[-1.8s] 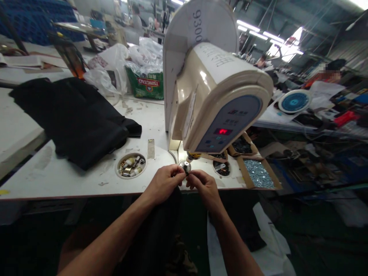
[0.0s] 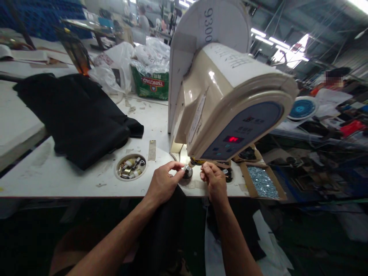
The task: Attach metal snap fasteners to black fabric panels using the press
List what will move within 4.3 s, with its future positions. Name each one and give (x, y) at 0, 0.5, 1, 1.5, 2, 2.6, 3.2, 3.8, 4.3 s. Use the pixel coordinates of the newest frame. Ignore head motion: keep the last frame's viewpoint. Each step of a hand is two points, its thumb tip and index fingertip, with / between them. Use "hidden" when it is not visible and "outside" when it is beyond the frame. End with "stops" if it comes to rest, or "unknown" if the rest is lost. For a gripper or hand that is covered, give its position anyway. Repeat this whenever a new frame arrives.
black fabric panel: (163, 230) outside outside (166, 274) (169, 233) (167, 236) (176, 230) (177, 202) (176, 198)
left hand: (185, 170)/(185, 168) (199, 232)/(191, 230) (182, 204)/(178, 210) (183, 229)/(183, 219) (182, 194)/(178, 189) (164, 190)/(158, 184) (186, 196)/(183, 195) (189, 169)/(188, 166) (188, 168)/(188, 163)
right hand: (204, 166)/(200, 170) outside/(174, 241) (206, 252)/(199, 234) (203, 218)/(198, 212) (204, 191)/(203, 198) (215, 211)/(206, 210) (195, 194)/(196, 195) (195, 171)/(190, 168) (195, 169)/(190, 164)

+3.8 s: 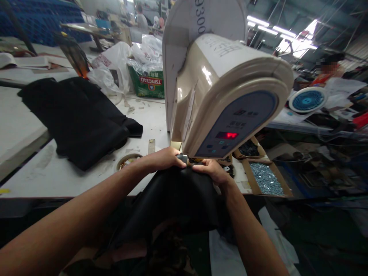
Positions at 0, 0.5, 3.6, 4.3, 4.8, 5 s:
right hand: (193, 170)/(190, 167) (194, 167)/(189, 163) (193, 168)/(190, 165) (193, 168)/(193, 168) (194, 168)/(191, 167) (195, 176)/(195, 174)

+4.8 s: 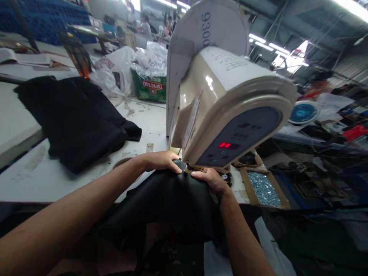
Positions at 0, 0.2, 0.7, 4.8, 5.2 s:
black fabric panel: (170, 203) hidden hidden (131, 179) (78, 170)
right hand: (193, 175)/(190, 174) (193, 183)/(193, 182) outside/(190, 253) (180, 193)/(180, 184) (254, 163)/(244, 160)

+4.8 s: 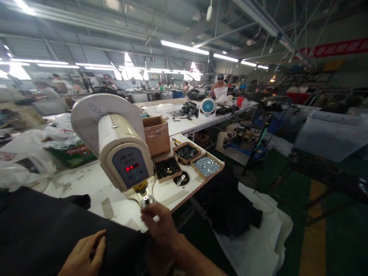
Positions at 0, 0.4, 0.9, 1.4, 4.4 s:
black fabric panel: (75, 234) (43, 239) stops
right hand: (142, 217)/(142, 211) (184, 157)/(182, 159) (168, 168)/(169, 164) (168, 168)/(170, 164) (208, 160)/(209, 161)

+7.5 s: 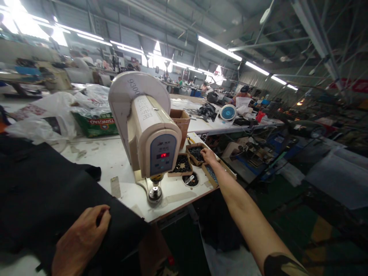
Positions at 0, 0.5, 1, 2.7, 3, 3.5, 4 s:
small metal snap fastener: (201, 153) (190, 159) (158, 189) hidden hidden hidden hidden
small metal snap fastener: hidden hidden hidden hidden (200, 151) (199, 178) (198, 192)
right hand: (200, 150)/(201, 149) (189, 159)/(189, 160) (158, 191)/(159, 187) (199, 153)/(200, 152) (200, 151)/(200, 152) (200, 179)/(198, 179) (199, 187)/(196, 186)

